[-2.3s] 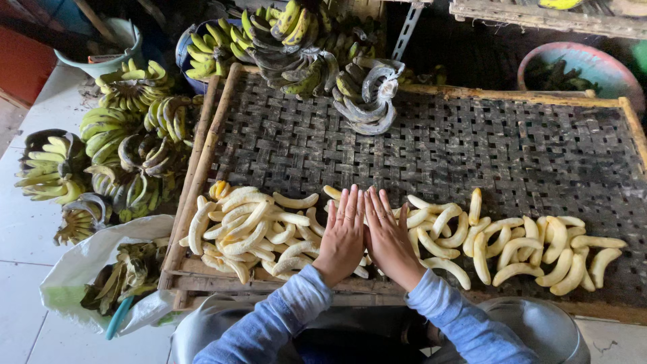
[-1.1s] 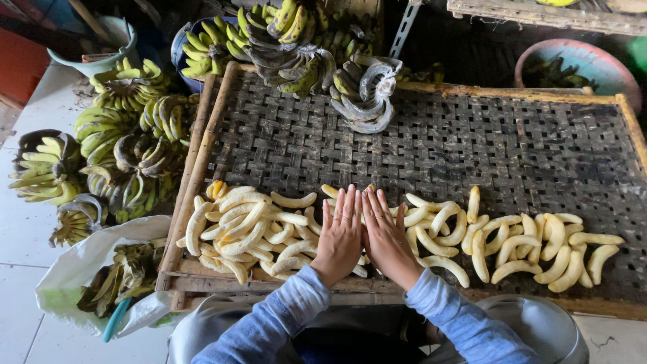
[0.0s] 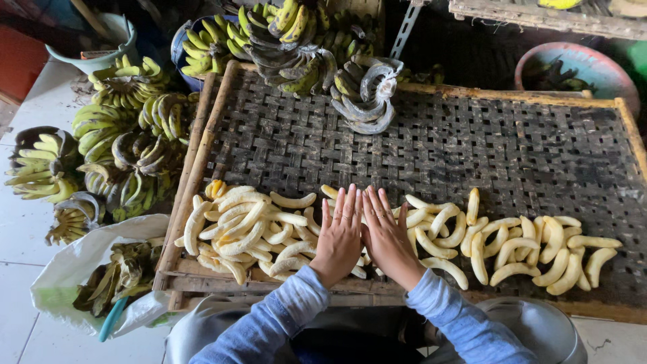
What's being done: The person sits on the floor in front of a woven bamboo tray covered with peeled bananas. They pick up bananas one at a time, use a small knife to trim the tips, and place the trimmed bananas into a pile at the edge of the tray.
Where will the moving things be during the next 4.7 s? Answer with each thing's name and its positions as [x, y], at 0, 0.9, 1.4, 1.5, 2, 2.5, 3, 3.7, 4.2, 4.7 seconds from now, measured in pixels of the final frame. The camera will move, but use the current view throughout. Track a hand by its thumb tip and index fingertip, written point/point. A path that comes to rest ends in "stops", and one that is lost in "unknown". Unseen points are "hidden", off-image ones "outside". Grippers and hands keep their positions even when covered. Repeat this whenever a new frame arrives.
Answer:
small knife with teal handle: [114, 315] [114, 315] [114, 315] hidden hidden hidden [178, 329] [178, 356] [393, 291] [422, 279]
left hand: [355, 231]/[356, 193] [375, 243]/[369, 201] [218, 212]/[214, 186] [150, 232]/[139, 207] [139, 298]/[121, 291] [112, 283]/[84, 287] [202, 344]/[165, 344] [210, 355]/[200, 328] [411, 317]/[403, 297] [427, 352]/[417, 320]
right hand: [365, 228]/[365, 195] [426, 231]/[423, 214] [392, 226]/[393, 198] [393, 224]/[396, 196] [397, 225]/[400, 196] [394, 229]/[396, 203] [400, 223]/[398, 203] [432, 220]/[428, 205] [414, 292]/[366, 283] [438, 305]/[423, 280]

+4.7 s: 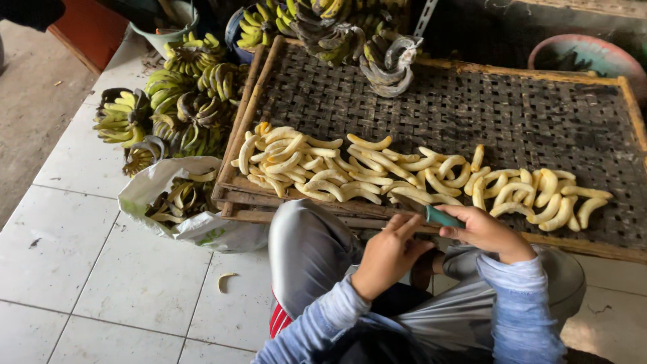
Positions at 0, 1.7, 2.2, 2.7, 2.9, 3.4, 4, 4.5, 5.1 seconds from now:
small knife with teal handle: [430, 214] [448, 182] [445, 178] [438, 175] [437, 174] [447, 191] [497, 193] [583, 229] outside
right hand: [442, 232]/[430, 216] [439, 192]/[440, 184] [436, 187]/[437, 180] [430, 185]/[431, 181] [429, 185]/[430, 180] [443, 200]/[451, 200] [501, 209]/[502, 205] [571, 235]/[571, 243] unknown

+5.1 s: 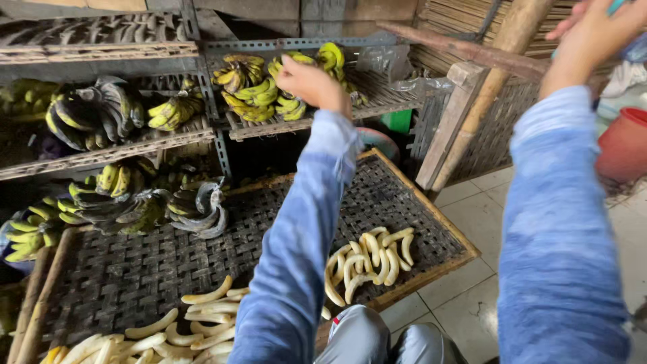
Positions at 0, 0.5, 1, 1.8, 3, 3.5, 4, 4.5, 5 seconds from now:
small knife with teal handle: [616, 6] [411, 154] [468, 190] [312, 304] outside [418, 233] [408, 246] [386, 255] [363, 260]
curved peeled banana: hidden hidden hidden hidden hidden hidden hidden [368, 245] [328, 244]
left hand: [317, 20]/[316, 32] [520, 340]/[510, 329] [445, 329]/[431, 311] [293, 129]/[283, 131] [286, 181]/[290, 185] [342, 224]/[349, 229] [350, 238]/[352, 240] [351, 231]/[360, 227] [304, 236]/[310, 228]
right hand: outside [422, 159]/[428, 158] [477, 173]/[467, 174] [280, 330]/[283, 330] outside [401, 240]/[403, 249] [397, 250]/[409, 256] [384, 245]/[377, 252] [362, 268]/[361, 244]

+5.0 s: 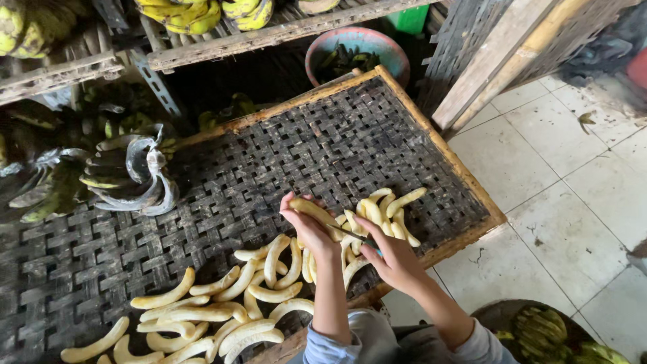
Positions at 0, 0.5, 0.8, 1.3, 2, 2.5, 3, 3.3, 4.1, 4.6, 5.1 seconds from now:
small knife with teal handle: [362, 240] [352, 252] [348, 248] hidden hidden [421, 198] [445, 194] [457, 210] [416, 195] [448, 202] [397, 207]
curved peeled banana: [316, 215] [322, 223] [328, 222] [345, 224] [365, 233] [385, 212] [433, 207] [456, 225] [471, 222] stops
long straight peeled banana: [406, 199] [406, 199] [406, 199] [406, 199] [406, 199] [406, 199] [406, 199] [406, 199] [406, 199] [406, 199] [394, 206]
left hand: [285, 208]/[292, 194] [287, 207]/[298, 200] [299, 203]/[305, 197] [319, 199]/[327, 195] [356, 206]/[361, 201] [378, 190]/[393, 184] [381, 203]/[391, 197] [358, 200]/[360, 199] [399, 195]/[380, 186] [373, 198]/[363, 195] [348, 199]/[343, 196]
right hand: [360, 250]/[359, 218] [365, 260]/[353, 236] [362, 255]/[352, 231] [367, 240]/[357, 215] [380, 223]/[373, 204] [406, 218]/[400, 186] [441, 213]/[434, 202] [450, 225]/[446, 221] [405, 207]/[411, 208] [443, 219]/[440, 216] [396, 214]/[393, 201]

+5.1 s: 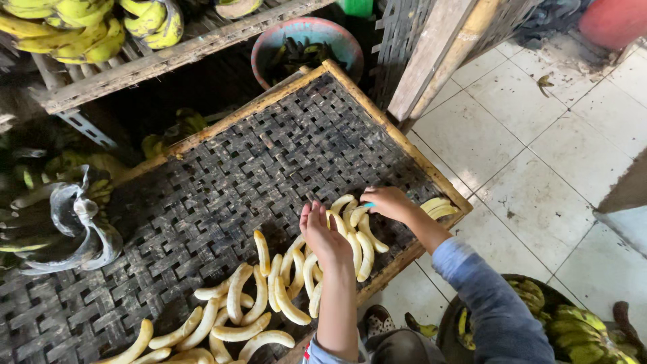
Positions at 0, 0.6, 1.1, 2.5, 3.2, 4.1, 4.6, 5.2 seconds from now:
small knife with teal handle: [367, 205] [309, 206] [366, 243] [342, 253] [335, 243] hidden hidden hidden
long straight peeled banana: [358, 213] [302, 202] [284, 194] stops
curved peeled banana: [366, 255] [366, 255] [368, 265] [299, 220] [310, 218] [320, 214] [336, 215] [343, 214]
left hand: [312, 210]/[308, 207] [290, 212]/[283, 209] [301, 203]/[300, 199] [273, 208]/[283, 200] [282, 202]/[290, 197] [298, 193]/[308, 189] [323, 186]/[333, 186] [335, 188]/[346, 176]
right hand: [367, 212]/[362, 199] [312, 209]/[310, 194] [363, 250]/[368, 237] [359, 261]/[347, 235] [353, 250]/[340, 226] [352, 226]/[339, 201] [360, 209]/[346, 188] [365, 192]/[357, 172]

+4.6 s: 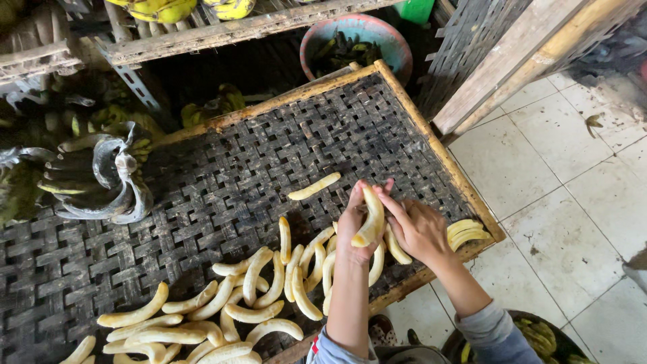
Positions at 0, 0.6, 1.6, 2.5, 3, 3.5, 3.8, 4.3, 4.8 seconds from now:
small knife with teal handle: hidden hidden [453, 202] [412, 200] [433, 190] [434, 194] [408, 202] [395, 235] [400, 229]
curved peeled banana: [372, 216] [377, 217] [357, 221] [392, 222] [433, 199] [442, 212] [453, 206] stops
curved peeled banana: [395, 248] [395, 248] [395, 248] [395, 248] [395, 248] [395, 248] [395, 248] [404, 222] [380, 211]
left hand: [356, 186]/[367, 187] [367, 190]/[380, 180] [338, 201]/[345, 189] [363, 190]/[354, 170] [352, 195]/[330, 184] [351, 197]/[337, 189] [346, 200]/[336, 194] [344, 201]/[342, 195] [321, 196]/[342, 172]
right hand: [390, 215]/[381, 192] [398, 199]/[395, 177] [443, 216]/[438, 210] [401, 207]/[396, 212] [428, 204]/[422, 195] [440, 212]/[434, 205] [404, 221]/[417, 215] [390, 244]/[401, 226] [384, 237]/[376, 232]

